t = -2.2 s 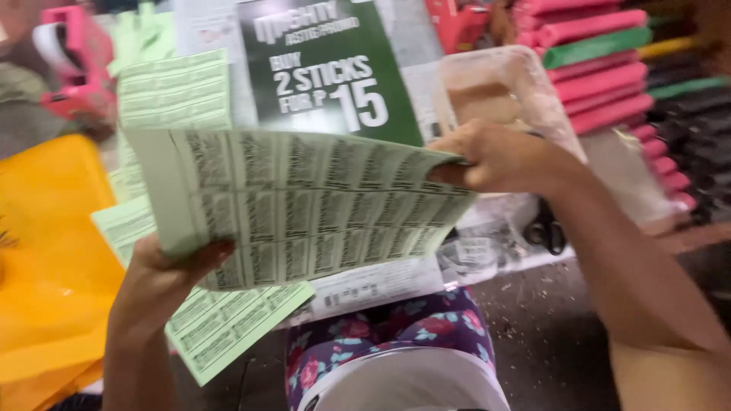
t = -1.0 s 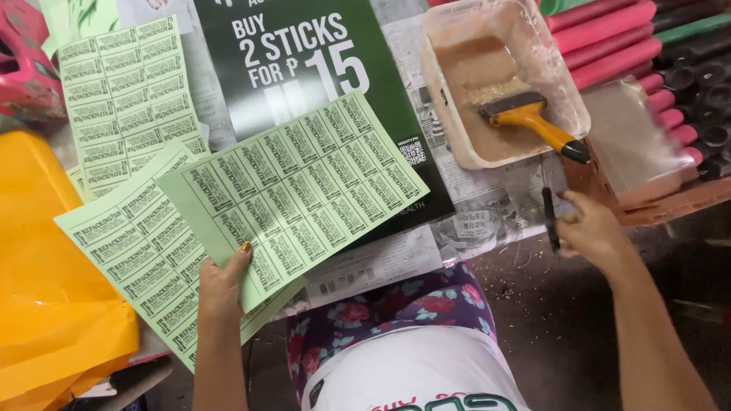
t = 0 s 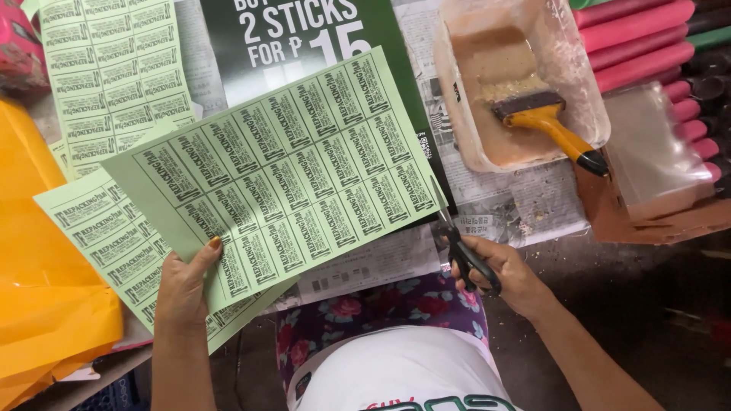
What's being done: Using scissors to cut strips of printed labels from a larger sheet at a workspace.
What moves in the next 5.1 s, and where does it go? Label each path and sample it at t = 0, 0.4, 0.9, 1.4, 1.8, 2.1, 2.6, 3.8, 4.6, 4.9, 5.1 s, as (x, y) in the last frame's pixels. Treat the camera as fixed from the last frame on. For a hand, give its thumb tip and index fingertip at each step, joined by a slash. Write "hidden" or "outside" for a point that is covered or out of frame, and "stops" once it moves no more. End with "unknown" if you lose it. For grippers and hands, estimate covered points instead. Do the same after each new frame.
green printed label sheet: (280, 175) (282, 178) (287, 200) (285, 208) (297, 218) (308, 232) (306, 232) (328, 252) (253, 103) (166, 73) (252, 141)
black-handled scissors: (457, 242) (456, 241) (452, 251) (451, 259) (460, 266) (464, 252) (463, 248) (463, 207) (379, 185) (365, 73) (284, 93)
left hand: (216, 246)/(210, 246) (216, 248)/(211, 244) (217, 264)/(202, 263) (219, 270)/(198, 269) (229, 279)/(215, 301) (237, 284)/(228, 301) (235, 282)/(238, 270) (245, 289)/(248, 267) (259, 261)/(247, 239) (94, 281)/(8, 267) (157, 206)/outside
right hand: (466, 271)/(450, 239) (465, 272)/(450, 240) (464, 280)/(444, 244) (455, 284)/(437, 248) (454, 280)/(438, 252) (471, 275)/(439, 254) (464, 272)/(443, 255) (461, 223)/(437, 212) (356, 181)/(366, 144) (339, 137)/(347, 62) (312, 108)/(278, 61)

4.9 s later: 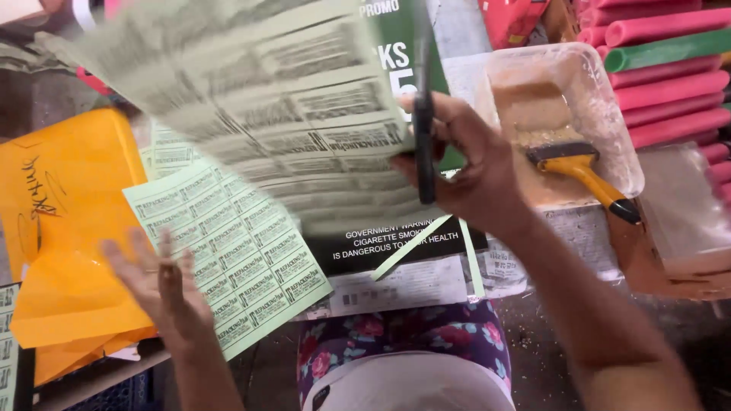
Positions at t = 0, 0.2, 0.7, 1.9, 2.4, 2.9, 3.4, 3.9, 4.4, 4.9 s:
green printed label sheet: (274, 103) (329, 159) (345, 186) (328, 204) (335, 220) (342, 236) (355, 244) (361, 251) (361, 259) (365, 240)
black-handled scissors: (424, 114) (357, 125) (446, 53) (484, 280) (483, 282) (487, 281) (493, 273) (492, 263) (490, 246) (501, 219)
left hand: (171, 263)/(106, 244) (237, 205)/(83, 153) (273, 218)/(276, 203) (271, 251)/(243, 253) (275, 263)/(237, 269) (281, 271)/(230, 273) (290, 273)/(295, 258) (291, 278)/(295, 261) (293, 279)/(300, 265) (302, 267)/(303, 261)
right hand: (395, 163)/(411, 105) (377, 138)/(363, 101) (447, 75)/(453, 13) (488, 313)/(470, 286) (487, 315)/(469, 291) (489, 313)/(467, 286) (498, 301)/(472, 297) (492, 289)/(467, 274) (486, 264)/(488, 273) (490, 241)/(487, 223)

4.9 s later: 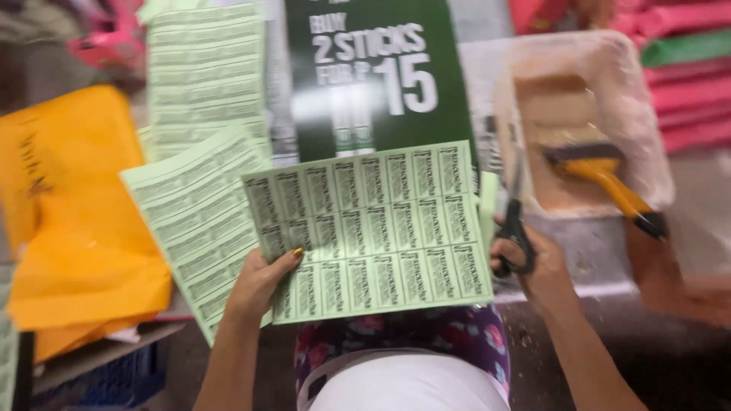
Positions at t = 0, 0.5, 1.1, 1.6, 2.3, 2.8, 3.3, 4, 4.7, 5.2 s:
green printed label sheet: (368, 232) (87, 157) (165, 139) (199, 153) (181, 151) (197, 91) (202, 94) (210, 98) stops
green printed label sheet: (206, 223) (206, 223) (206, 223) (206, 223) (206, 223) (206, 223) (206, 223) (228, 230) (217, 270) (234, 235)
black-handled scissors: (513, 219) (510, 234) (510, 239) (503, 242) (495, 250) (497, 263) (503, 270) (441, 254) (454, 261) (469, 304)
left hand: (301, 257)/(303, 250) (98, 236)/(81, 245) (156, 202)/(129, 233) (169, 211)/(137, 235) (108, 192)/(113, 188) (119, 16)/(114, 16) unknown
right hand: (499, 242)/(497, 222) (500, 255)/(493, 236) (502, 259)/(495, 241) (496, 263)/(489, 245) (488, 267)/(481, 247) (489, 279)/(483, 260) (497, 288)/(489, 270) (437, 290)/(431, 257) (447, 292)/(440, 261) (478, 345)/(455, 300)

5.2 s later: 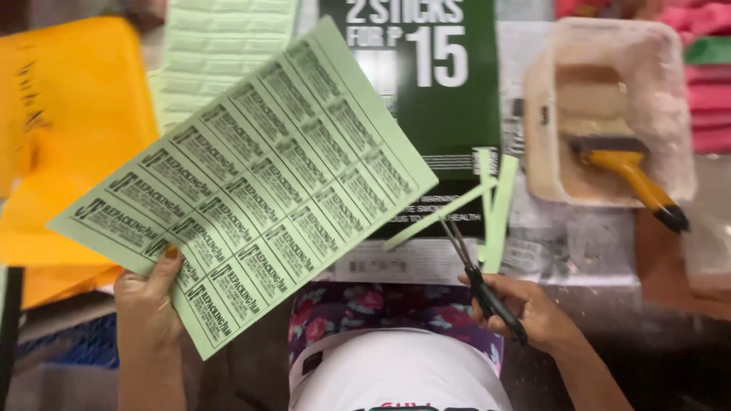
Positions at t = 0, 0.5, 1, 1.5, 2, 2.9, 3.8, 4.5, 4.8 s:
green printed label sheet: (251, 188) (360, 173) (370, 172) (370, 173) (369, 177) (377, 196) (382, 206) (391, 215) (392, 222)
black-handled scissors: (480, 283) (515, 272) (515, 267) (516, 268) (511, 268) (508, 284) (508, 305) (522, 305) (521, 283)
left hand: (174, 248)/(151, 282) (261, 196)/(249, 197) (269, 196)/(266, 200) (271, 198)/(270, 199) (271, 201)/(269, 209) (271, 212)/(268, 225) (276, 219)/(282, 204) (281, 221)/(290, 207) (282, 224)/(290, 216)
right hand: (487, 323)/(464, 278) (526, 311)/(495, 275) (527, 306)/(496, 269) (528, 304)/(495, 271) (520, 307)/(493, 273) (507, 322)/(491, 310) (497, 333)/(485, 303) (505, 326)/(492, 292) (528, 318)/(496, 283)

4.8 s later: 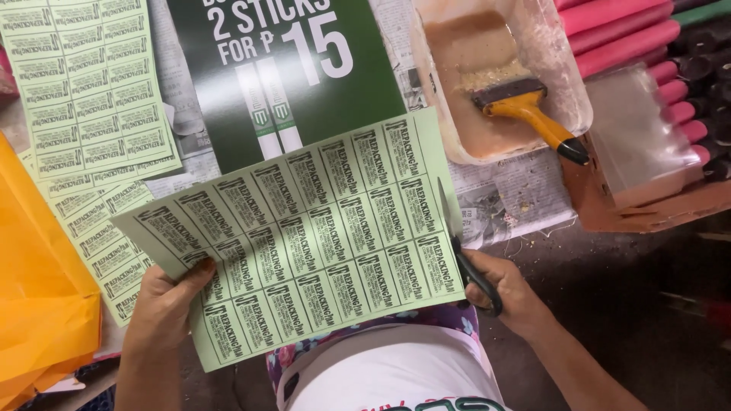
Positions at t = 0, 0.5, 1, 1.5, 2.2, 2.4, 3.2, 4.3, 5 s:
green printed label sheet: (303, 240) (308, 244) (306, 233) (306, 231) (306, 237) (303, 236) (297, 225) (32, 197) (255, 204)
black-handled scissors: (460, 253) (460, 246) (458, 231) (458, 218) (455, 194) (451, 189) (425, 165) (287, 189) (160, 45)
left hand: (209, 268)/(217, 256) (210, 267)/(219, 249) (210, 265)/(220, 256) (207, 263)/(217, 254) (206, 264)/(215, 251) (206, 262)/(217, 253) (215, 240)/(219, 234) (115, 295)/(77, 271) (217, 246)/(219, 242)
right hand: (469, 289)/(441, 258) (462, 278)/(442, 263) (462, 265)/(437, 249) (459, 253)/(439, 235) (463, 227)/(436, 212) (449, 220)/(434, 208) (420, 188)/(418, 177) (267, 224)/(250, 146) (251, 87)/(185, 31)

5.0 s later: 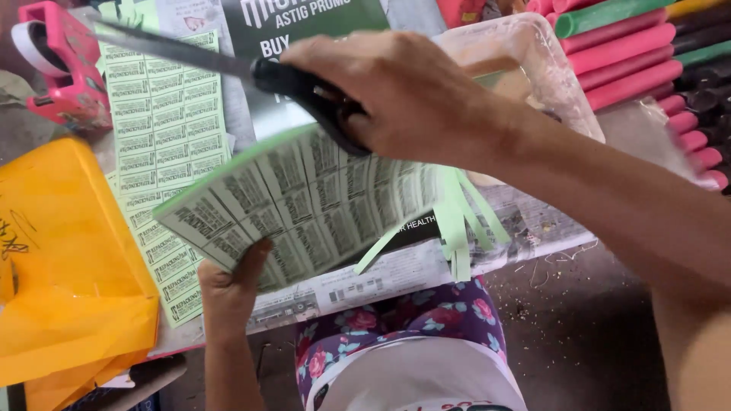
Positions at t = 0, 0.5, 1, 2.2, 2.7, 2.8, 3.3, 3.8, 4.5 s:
green printed label sheet: (308, 205) (259, 180) (300, 176) (312, 186) (324, 201) (323, 202) (325, 203) (322, 206) (315, 213)
black-handled scissors: (268, 75) (483, 254) (474, 244) (473, 252) (477, 256) (478, 257) (475, 259) (478, 266) (475, 270)
left hand: (266, 248)/(267, 246) (227, 263)/(227, 266) (258, 247)/(249, 242) (266, 250)/(234, 266) (274, 264)/(249, 284) (274, 265)/(236, 273) (277, 264)/(273, 284) (272, 263)/(271, 265) (261, 268)/(238, 270)
right hand: (324, 106)/(288, 65) (485, 295)/(466, 257) (482, 283)/(465, 253) (475, 288)/(462, 258) (493, 283)/(459, 260) (492, 285)/(460, 270) (477, 291)/(461, 262) (502, 298)/(461, 270) (497, 302)/(469, 276)

